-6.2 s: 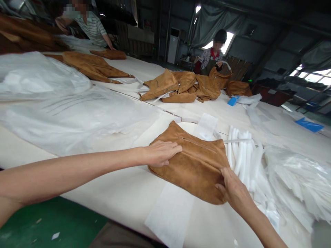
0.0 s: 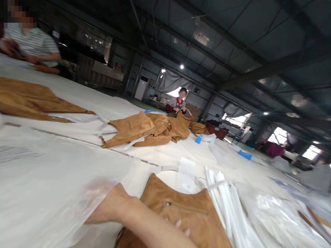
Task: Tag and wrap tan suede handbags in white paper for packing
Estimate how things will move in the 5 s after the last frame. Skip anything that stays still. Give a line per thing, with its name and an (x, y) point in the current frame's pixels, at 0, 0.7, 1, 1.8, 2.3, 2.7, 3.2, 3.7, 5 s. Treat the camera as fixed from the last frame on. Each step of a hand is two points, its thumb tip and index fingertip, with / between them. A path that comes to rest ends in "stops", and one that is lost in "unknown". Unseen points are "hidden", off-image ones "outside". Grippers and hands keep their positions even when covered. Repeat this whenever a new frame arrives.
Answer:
tan suede handbag: (178, 217) (178, 217) (178, 217) outside outside (201, 229) (187, 220) (182, 225) (170, 222)
wide white paper sheet: (78, 207) (221, 233) (205, 220) outside hidden outside outside outside outside
right hand: (74, 220)/(81, 217) outside/(229, 237) (220, 214)/(223, 217) unknown

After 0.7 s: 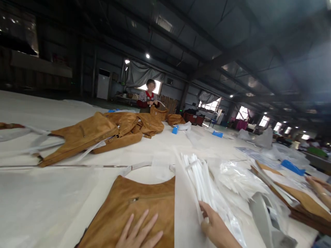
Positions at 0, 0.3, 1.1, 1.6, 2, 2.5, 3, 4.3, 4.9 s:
tan suede handbag: (140, 217) (140, 217) (153, 238) (164, 234) (167, 214) (155, 211) (153, 216) (143, 218) (156, 215)
wide white paper sheet: (192, 207) (177, 202) outside hidden outside outside outside outside outside
white foam tube: hidden hidden hidden hidden hidden hidden hidden (211, 157) outside
right hand: (204, 225)/(195, 208) (185, 194)/(188, 195) unknown

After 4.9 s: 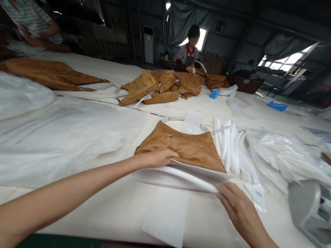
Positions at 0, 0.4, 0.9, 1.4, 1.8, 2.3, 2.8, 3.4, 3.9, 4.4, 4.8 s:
long white paper strip: (167, 215) (167, 215) (167, 215) (167, 215) (167, 215) (189, 117) (189, 114) (182, 150) (183, 151) (183, 156) (184, 158)
white foam tube: (186, 177) (194, 174) (185, 181) hidden hidden hidden hidden hidden hidden hidden hidden
left hand: (173, 164)/(176, 165) (168, 169)/(181, 165) (171, 172)/(181, 169) (178, 172)/(188, 167) (174, 180)/(187, 165) (176, 172)/(186, 167) (177, 182)/(186, 166) (181, 180)/(187, 166) (175, 172)/(184, 166) (176, 173)/(184, 169) (175, 170)/(182, 171)
right hand: (220, 194)/(214, 188) (210, 186)/(209, 179) (208, 180)/(190, 168) (195, 194)/(187, 180) (196, 179)/(191, 169) (193, 118)/(194, 118) (188, 115)/(187, 117) (188, 163)/(180, 154) (188, 167)/(179, 159) (188, 235)/(174, 213) (191, 178)/(186, 181)

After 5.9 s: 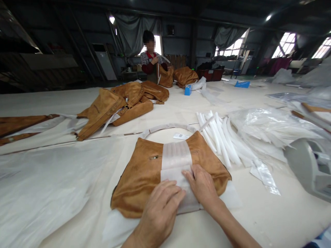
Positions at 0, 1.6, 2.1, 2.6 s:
piece of clear tape: hidden outside outside (228, 213)
right hand: (185, 171)/(190, 178) outside outside (229, 229)/(236, 237)

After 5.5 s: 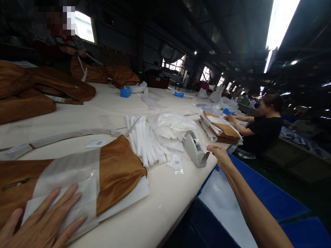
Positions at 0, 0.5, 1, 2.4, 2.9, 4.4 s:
tan suede handbag: (59, 186) (59, 186) (59, 186) (59, 186) (59, 186) (61, 206)
long white paper strip: (70, 187) (70, 187) (70, 187) (70, 187) (70, 187) (63, 210)
wide white paper sheet: (122, 201) (122, 201) (122, 201) (122, 201) (122, 201) outside
piece of clear tape: (207, 152) (185, 171) (130, 218) (56, 200) (56, 202) (63, 196)

